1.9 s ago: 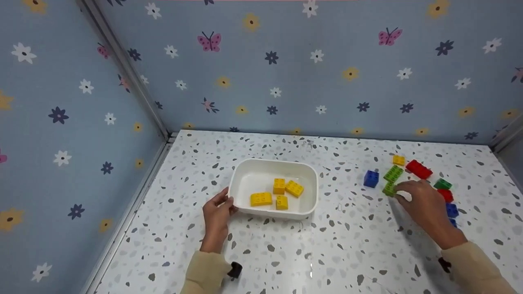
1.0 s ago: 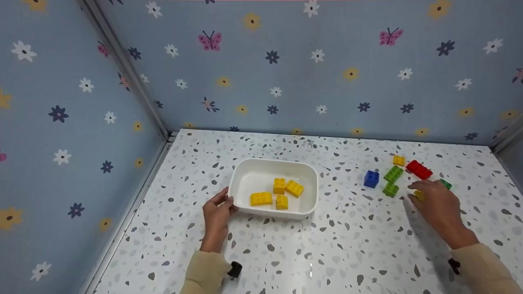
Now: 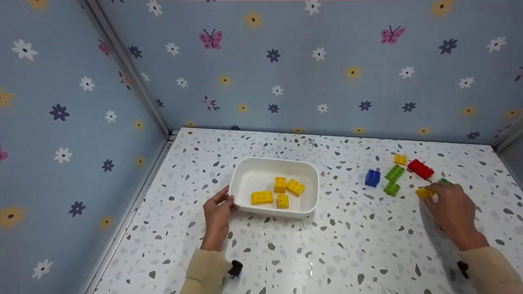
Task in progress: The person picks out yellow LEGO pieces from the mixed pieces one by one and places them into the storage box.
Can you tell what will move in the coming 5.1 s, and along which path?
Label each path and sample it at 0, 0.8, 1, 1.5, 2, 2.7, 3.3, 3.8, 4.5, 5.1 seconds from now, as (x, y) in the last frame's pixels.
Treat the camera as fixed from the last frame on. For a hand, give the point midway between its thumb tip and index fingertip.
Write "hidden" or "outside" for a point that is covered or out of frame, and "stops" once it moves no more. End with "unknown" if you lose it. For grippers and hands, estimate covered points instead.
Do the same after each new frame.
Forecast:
yellow square LEGO brick: (423, 193) (423, 193) (423, 193) (424, 194) (420, 194) (415, 191) (407, 187) (396, 185) (386, 185) (379, 183)
right hand: (419, 190) (420, 193) (420, 193) (421, 194) (419, 193) (414, 191) (406, 187) (395, 185) (383, 182) (376, 182)

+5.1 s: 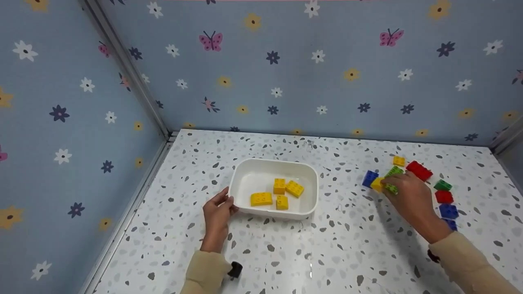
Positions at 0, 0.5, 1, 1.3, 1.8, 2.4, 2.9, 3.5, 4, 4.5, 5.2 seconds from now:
yellow square LEGO brick: (378, 185) (374, 183) (368, 182) (362, 181) (352, 180) (341, 178) (329, 177) (314, 176) (303, 178) (296, 178) (287, 177)
right hand: (375, 183) (371, 182) (365, 181) (361, 180) (350, 179) (339, 177) (327, 176) (312, 176) (301, 177) (292, 178) (283, 176)

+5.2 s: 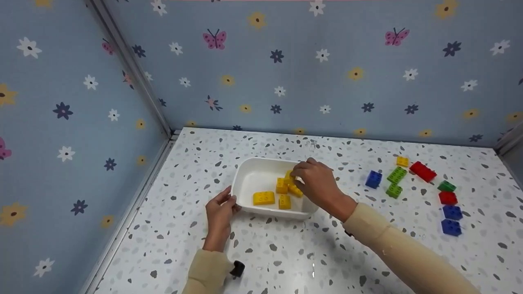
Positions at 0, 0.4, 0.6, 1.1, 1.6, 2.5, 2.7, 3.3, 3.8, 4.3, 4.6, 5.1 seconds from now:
yellow square LEGO brick: (290, 176) (285, 176) (283, 176) (279, 177) (273, 178) (265, 180) (264, 181) (264, 185) stops
right hand: (286, 175) (281, 174) (279, 174) (274, 173) (268, 172) (257, 173) (256, 173) (257, 174) (260, 175) (262, 177) (263, 178) (268, 177)

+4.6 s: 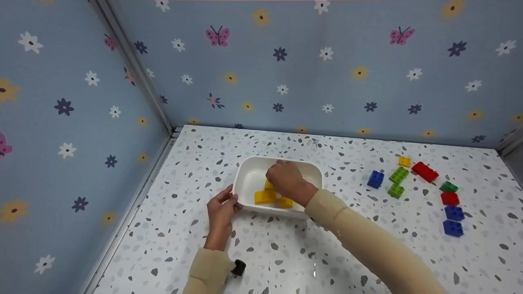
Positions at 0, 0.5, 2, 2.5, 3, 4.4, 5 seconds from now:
right hand: (265, 176) (270, 176) (302, 174) (324, 176) (348, 175) (389, 174) (399, 169)

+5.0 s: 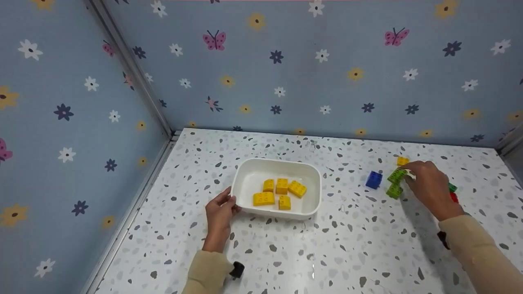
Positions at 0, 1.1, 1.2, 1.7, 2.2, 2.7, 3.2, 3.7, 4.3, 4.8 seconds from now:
right hand: (397, 169) (399, 160) (399, 160) (404, 159) stops

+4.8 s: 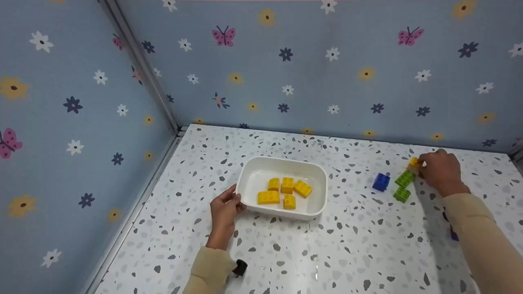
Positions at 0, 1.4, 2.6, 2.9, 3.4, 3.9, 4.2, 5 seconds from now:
flat yellow square LEGO piece: (415, 163) (392, 161) (358, 163) (353, 164) (345, 165) (335, 168) (328, 170) (316, 178)
right hand: (413, 161) (389, 160) (355, 163) (351, 164) (342, 165) (332, 168) (325, 171) (313, 177)

